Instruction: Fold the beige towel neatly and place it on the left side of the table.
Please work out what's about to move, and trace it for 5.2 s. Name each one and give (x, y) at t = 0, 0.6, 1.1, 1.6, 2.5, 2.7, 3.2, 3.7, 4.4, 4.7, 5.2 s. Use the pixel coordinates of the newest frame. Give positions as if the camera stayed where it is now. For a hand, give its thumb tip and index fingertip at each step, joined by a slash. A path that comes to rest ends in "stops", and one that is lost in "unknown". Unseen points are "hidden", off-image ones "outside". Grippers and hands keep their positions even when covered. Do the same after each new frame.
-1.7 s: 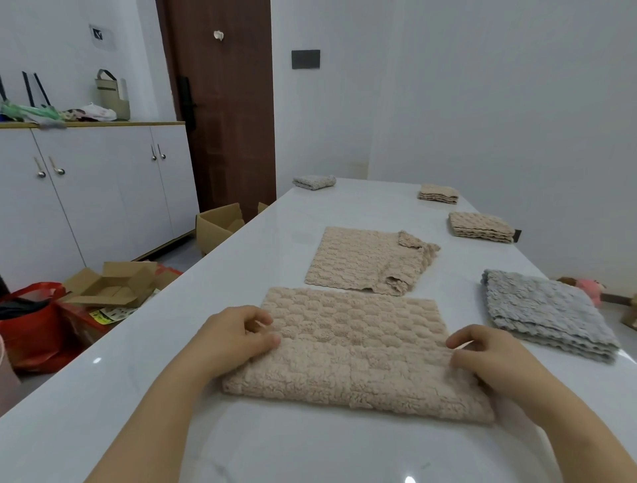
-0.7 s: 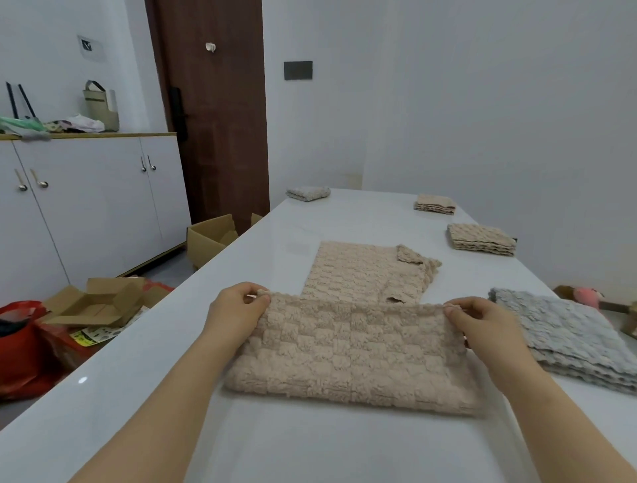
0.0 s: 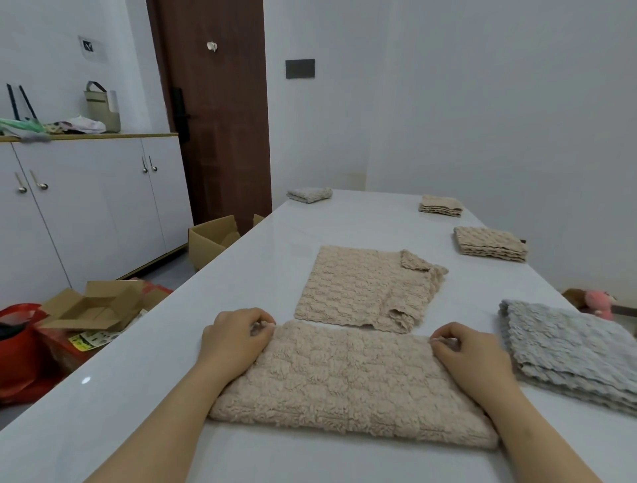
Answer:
beige checker-textured towel: (353, 380) (354, 382) (342, 326) (330, 307) (338, 379) (341, 379) (344, 366) (356, 363) (354, 363) (329, 362) (276, 376)
left hand: (272, 318)/(277, 325) (275, 326)/(277, 330) (242, 264)/(247, 264) (221, 242)/(229, 243) (241, 324)/(257, 318) (242, 316)/(258, 318) (280, 287)/(287, 275) (363, 374)/(353, 327) (324, 365)/(316, 325) (285, 331)/(290, 312) (251, 317)/(255, 318)
right hand: (432, 341)/(427, 344) (434, 334)/(428, 337) (449, 285)/(446, 283) (450, 262)/(450, 269) (422, 342)/(431, 323) (417, 355)/(433, 324) (415, 333)/(434, 315) (425, 335)/(425, 294) (413, 310)/(414, 275) (354, 291)/(356, 255) (272, 320)/(281, 281)

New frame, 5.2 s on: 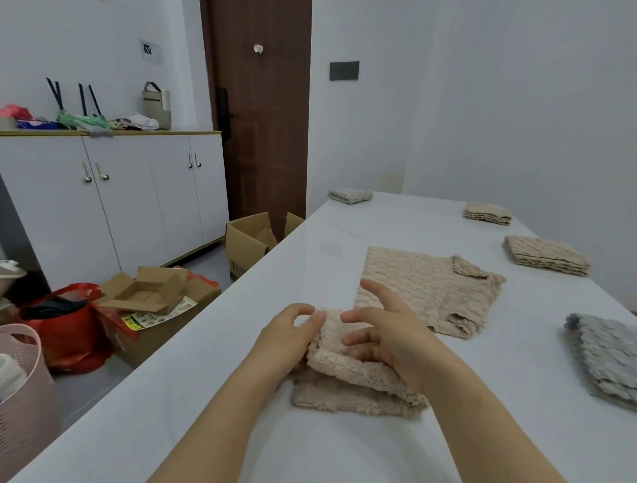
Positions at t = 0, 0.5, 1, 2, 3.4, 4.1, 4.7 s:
beige checker-textured towel: (348, 367) (354, 361) (346, 361) (352, 360) (291, 389) outside (102, 223)
left hand: (324, 308)/(326, 310) (315, 305)/(324, 293) (336, 359)/(333, 326) (336, 340)/(299, 303) (258, 386)/(265, 357) outside (89, 215)/(93, 203)
right hand: (348, 313)/(352, 277) (384, 307)/(370, 297) (361, 345)/(356, 317) (381, 343)/(396, 318) (336, 386)/(329, 339) (26, 283)/(10, 268) (115, 222)/(109, 213)

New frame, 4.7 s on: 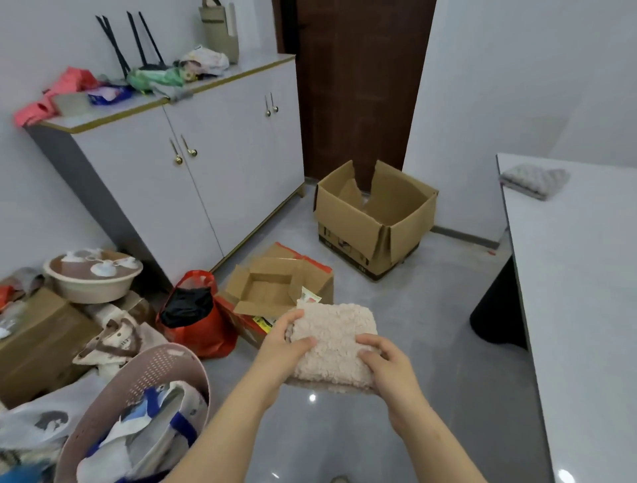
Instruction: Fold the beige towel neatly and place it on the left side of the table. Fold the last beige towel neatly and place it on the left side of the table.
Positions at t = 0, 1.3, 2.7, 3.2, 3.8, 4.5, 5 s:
beige checker-textured towel: (333, 345) (543, 260) (548, 268) stops
left hand: (315, 334)/(307, 308) (521, 250)/(532, 235) (424, 448)/(435, 438) outside outside outside outside
right hand: (360, 352)/(352, 340) (575, 263)/(594, 257) outside/(459, 472) outside outside outside outside

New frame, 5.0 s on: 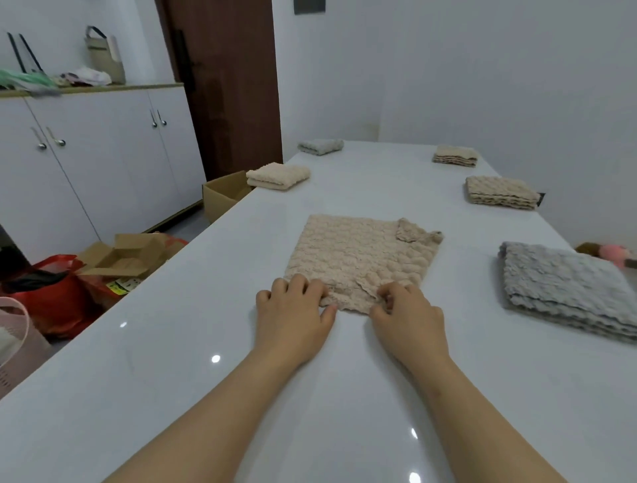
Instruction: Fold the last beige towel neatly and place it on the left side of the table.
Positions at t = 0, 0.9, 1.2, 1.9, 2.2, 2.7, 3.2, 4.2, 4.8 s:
beige scallop-textured towel: (362, 259) (320, 297) (320, 298) (320, 299) (320, 300) (331, 302) (345, 309) (350, 335) (338, 331)
left hand: (335, 296)/(323, 287) (299, 278)/(286, 259) (323, 299)/(306, 269) (324, 300)/(308, 272) (323, 300)/(307, 273) (322, 302)/(306, 273) (320, 309)/(311, 283) (327, 313)/(324, 280) (300, 451)/(319, 357)
right hand: (378, 298)/(373, 289) (358, 313)/(357, 287) (359, 306)/(362, 285) (342, 311)/(346, 294) (354, 306)/(351, 302) (417, 295)/(424, 257) (356, 314)/(358, 320) (360, 286)/(372, 272) (348, 446)/(352, 401)

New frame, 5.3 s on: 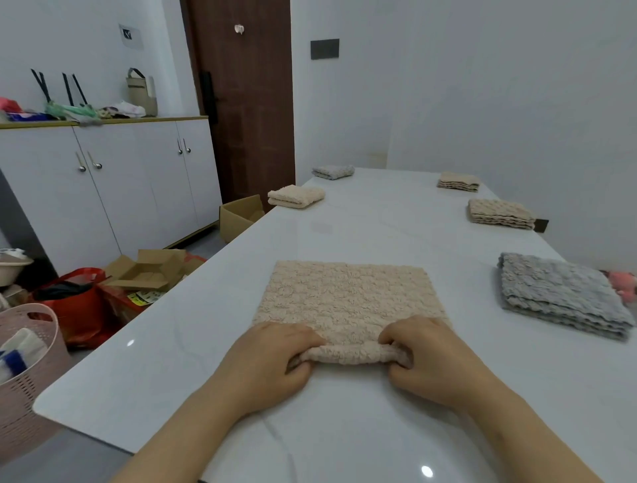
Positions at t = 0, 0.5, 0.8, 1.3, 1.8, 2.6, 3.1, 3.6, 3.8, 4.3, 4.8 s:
beige scallop-textured towel: (350, 310) (348, 299) (345, 300) (354, 300) (351, 321) (349, 311) (347, 312) (345, 310) (343, 310) (345, 291) (344, 282)
left hand: (312, 360)/(330, 344) (271, 291)/(275, 275) (253, 296)/(262, 292) (268, 281)/(276, 298) (263, 289)/(261, 304) (270, 269)/(274, 280) (284, 280)/(281, 277) (285, 269)/(282, 265) (279, 264)/(276, 262) (272, 253)/(264, 249) (271, 252)/(260, 245)
right hand: (396, 357)/(374, 346) (424, 320)/(420, 298) (408, 326)/(414, 295) (441, 292)/(434, 301) (419, 310)/(424, 320) (423, 287)/(424, 295) (413, 293)/(409, 287) (403, 287)/(400, 272) (402, 279)/(401, 273) (428, 253)/(432, 253) (431, 240)/(432, 239)

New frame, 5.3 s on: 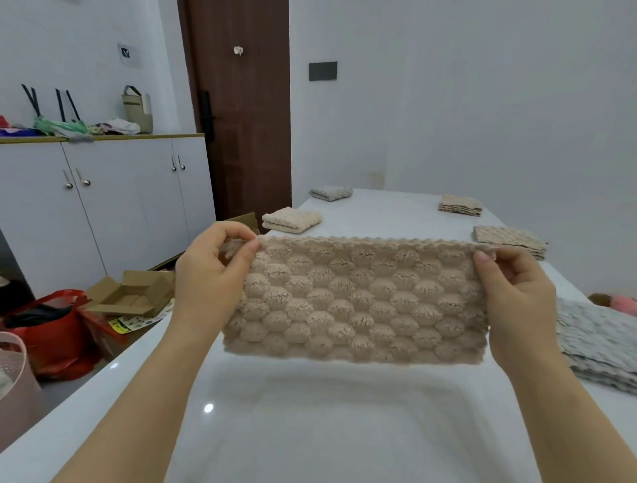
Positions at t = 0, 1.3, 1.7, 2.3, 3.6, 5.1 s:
beige scallop-textured towel: (358, 300) (363, 351) (372, 350) (363, 352) (314, 349) (320, 352)
left hand: (259, 237)/(261, 239) (355, 348)/(356, 317) (386, 358)/(381, 324) (355, 334)/(354, 309) (287, 346)/(289, 323) (306, 340)/(264, 338)
right hand: (475, 250)/(482, 253) (423, 329)/(440, 298) (439, 335)/(443, 294) (409, 289)/(413, 252) (357, 324)/(351, 310) (344, 341)/(359, 339)

